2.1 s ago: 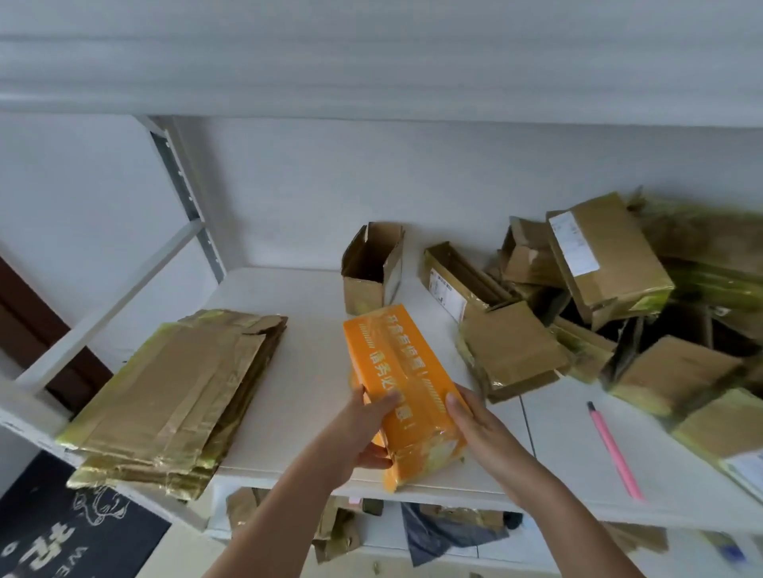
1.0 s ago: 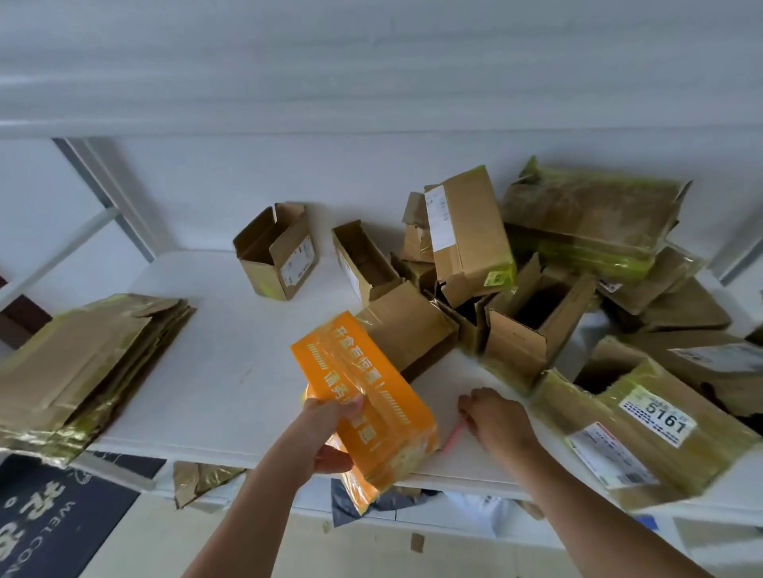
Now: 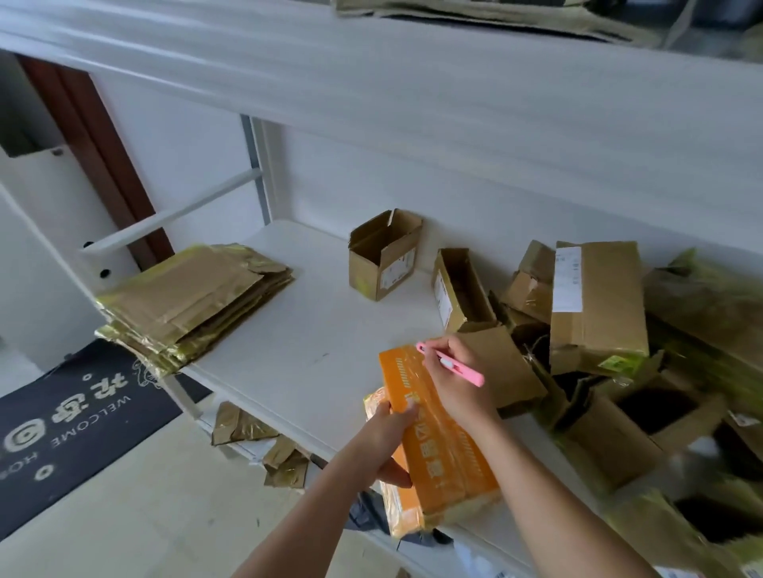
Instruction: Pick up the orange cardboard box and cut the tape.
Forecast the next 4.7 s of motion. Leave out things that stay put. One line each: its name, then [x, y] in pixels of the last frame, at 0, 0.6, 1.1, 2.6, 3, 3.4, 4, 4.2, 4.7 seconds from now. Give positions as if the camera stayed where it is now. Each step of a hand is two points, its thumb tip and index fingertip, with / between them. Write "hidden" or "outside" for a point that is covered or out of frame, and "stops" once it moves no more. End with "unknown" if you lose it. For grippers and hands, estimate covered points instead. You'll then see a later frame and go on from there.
orange cardboard box: [434, 439] [432, 437] [432, 437] [429, 434] [453, 451] [495, 477] [482, 499] stops
pink utility knife: [452, 365] [441, 372] [454, 403] [568, 574] outside [684, 568] [645, 566] [635, 566] [636, 567]
left hand: [417, 398]/[403, 407] [411, 397]/[392, 407] [410, 397]/[393, 407] [414, 398]/[365, 357] [449, 422]/[413, 360] [498, 456]/[428, 394] [504, 489]/[484, 424] stops
right hand: [425, 347]/[427, 349] [416, 356]/[418, 357] [425, 386]/[430, 389] [512, 527]/[530, 551] [568, 535]/[556, 526] [645, 514]/[635, 512] [614, 520]/[598, 511] stops

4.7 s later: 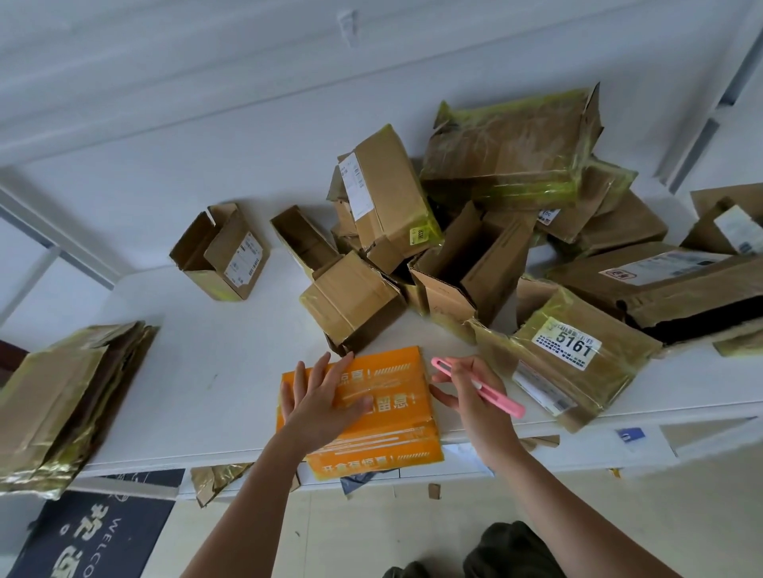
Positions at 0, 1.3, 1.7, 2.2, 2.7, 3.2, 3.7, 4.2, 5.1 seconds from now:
orange cardboard box: [364, 412] [362, 413] [360, 412] [299, 423] [329, 414] [360, 401] [337, 426] [298, 407] [290, 407]
pink utility knife: [478, 387] [495, 431] [490, 404] [407, 409] [391, 402] [429, 402] [410, 378] [382, 384] [368, 360]
left hand: [372, 394]/[350, 351] [371, 391]/[349, 351] [367, 389]/[343, 352] [301, 374]/[265, 371] [333, 362]/[294, 383] [349, 358]/[288, 334] [312, 379]/[265, 374] [263, 378]/[227, 348] [315, 393]/[276, 349]
right hand: [450, 364]/[443, 369] [459, 412]/[462, 425] [456, 383]/[452, 381] [380, 385]/[377, 387] [366, 375]/[368, 382] [411, 374]/[410, 377] [393, 352]/[391, 353] [360, 361]/[360, 365] [347, 347]/[351, 354]

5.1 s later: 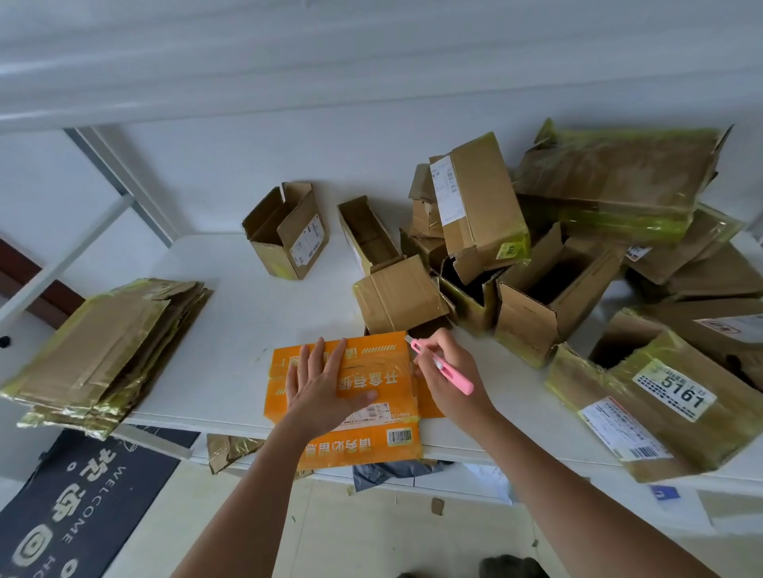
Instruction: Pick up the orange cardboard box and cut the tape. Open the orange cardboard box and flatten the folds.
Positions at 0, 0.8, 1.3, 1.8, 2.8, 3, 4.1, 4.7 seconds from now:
orange cardboard box: [349, 397] [349, 397] [348, 396] [348, 395] [349, 399] [350, 397] [323, 400] [315, 394]
pink utility knife: [441, 365] [447, 360] [454, 363] [448, 361] [467, 396] [496, 383] [450, 372] [450, 372]
left hand: [378, 387]/[341, 335] [379, 388]/[343, 336] [379, 388]/[342, 335] [378, 387]/[342, 334] [379, 393]/[345, 335] [378, 391]/[344, 334] [303, 383]/[292, 393] [298, 379]/[289, 387]
right hand: [421, 347]/[424, 355] [423, 346]/[425, 352] [431, 344]/[431, 352] [425, 344]/[426, 349] [435, 380]/[441, 391] [462, 366]/[462, 373] [337, 392]/[350, 360] [307, 381]/[322, 331]

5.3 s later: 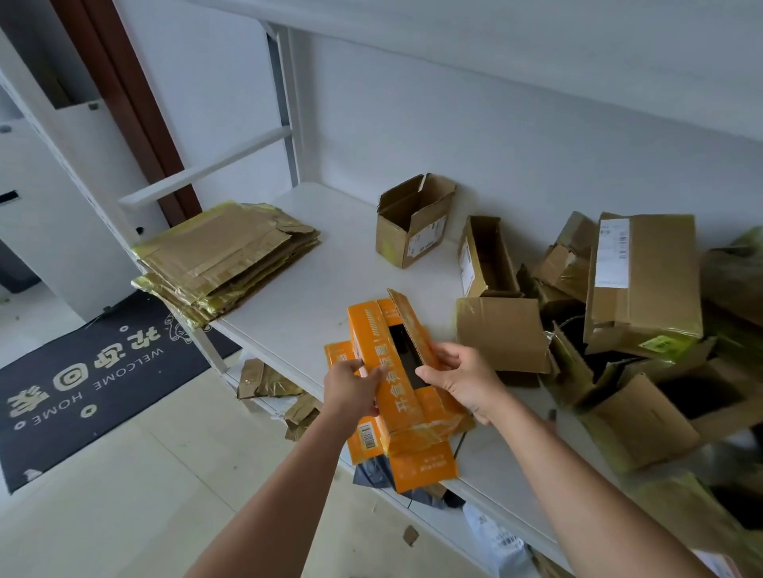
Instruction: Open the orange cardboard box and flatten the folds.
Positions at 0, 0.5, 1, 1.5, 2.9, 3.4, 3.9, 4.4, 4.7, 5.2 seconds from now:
orange cardboard box: [399, 384] [399, 386] [376, 344] [325, 373] [320, 412] [320, 409] [318, 398] [267, 303] [227, 261] [205, 251]
left hand: [385, 363]/[368, 361] [400, 372]/[372, 369] [325, 356]/[318, 334] [272, 354]/[251, 339] [244, 440]/[239, 450] [257, 398]/[259, 410] [256, 389]/[255, 386] [196, 342]/[199, 344] [169, 295]/[175, 292] [196, 269]/[193, 243]
right hand: [414, 367]/[421, 340] [430, 381]/[429, 357] [443, 340]/[449, 362] [367, 335]/[354, 307] [387, 447]/[355, 421] [341, 426]/[354, 379] [342, 423]/[356, 376] [330, 314]/[354, 278] [272, 272]/[301, 242] [248, 252]/[275, 234]

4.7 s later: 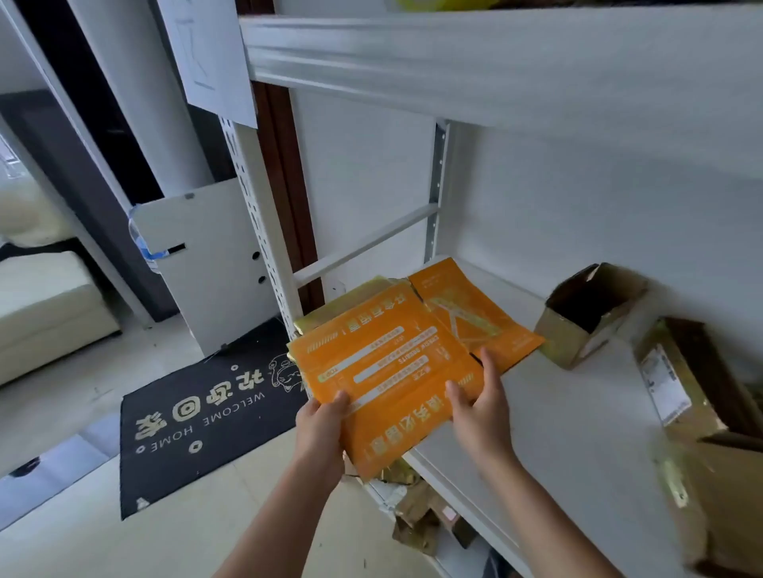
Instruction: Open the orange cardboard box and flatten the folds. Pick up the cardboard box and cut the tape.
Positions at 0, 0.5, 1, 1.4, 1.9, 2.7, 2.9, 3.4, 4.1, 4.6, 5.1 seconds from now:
orange cardboard box: [408, 361] [364, 334] [365, 341] [363, 333] [363, 318] stops
small brown cardboard box with yellow tape: [589, 315] [589, 315] [589, 315] [589, 315] [589, 315] [553, 433] [592, 563] outside outside outside outside
left hand: [346, 392]/[349, 387] [351, 350]/[348, 321] [353, 374]/[356, 341] [347, 370]/[363, 342] [466, 379]/[479, 337] [490, 444]/[480, 368] outside/[574, 471] outside outside outside outside
right hand: [453, 378]/[484, 345] [399, 335]/[425, 317] [379, 342]/[407, 321] [376, 351]/[404, 323] [562, 344]/[577, 307] [597, 445]/[593, 443] outside/[681, 565] outside outside outside outside

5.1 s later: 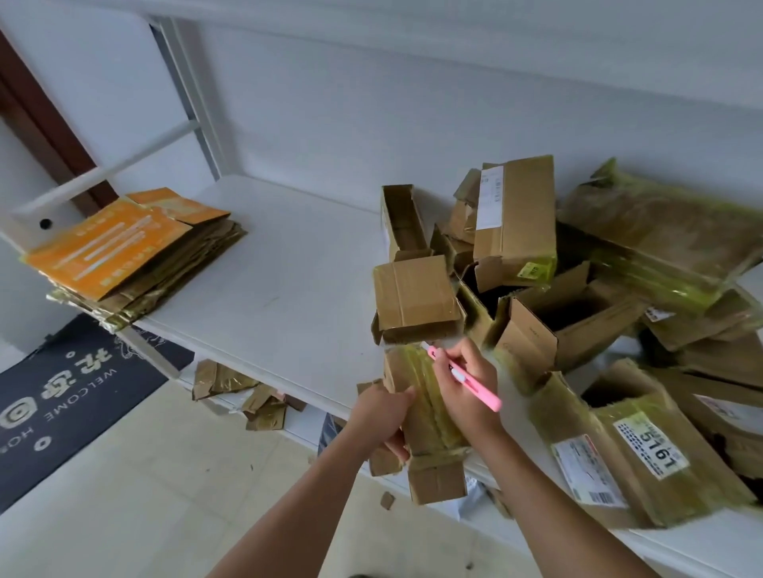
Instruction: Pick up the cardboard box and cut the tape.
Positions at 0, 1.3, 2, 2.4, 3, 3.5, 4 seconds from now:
pink utility knife: [464, 378] [494, 476] [571, 499] [556, 489] [548, 436] [532, 429] [537, 453]
small brown cardboard box with yellow tape: [421, 415] [427, 415] [433, 412] stops
left hand: [411, 389]/[403, 407] [415, 396]/[404, 420] [428, 387]/[419, 336] [429, 375]/[401, 349] [467, 407]/[444, 348] [461, 415]/[443, 348] [461, 416]/[443, 348]
right hand: [435, 353]/[444, 364] [453, 440]/[474, 463] [536, 470]/[540, 475] [536, 448]/[521, 449] [526, 406]/[524, 406] [513, 404]/[509, 403] [524, 419]/[514, 430]

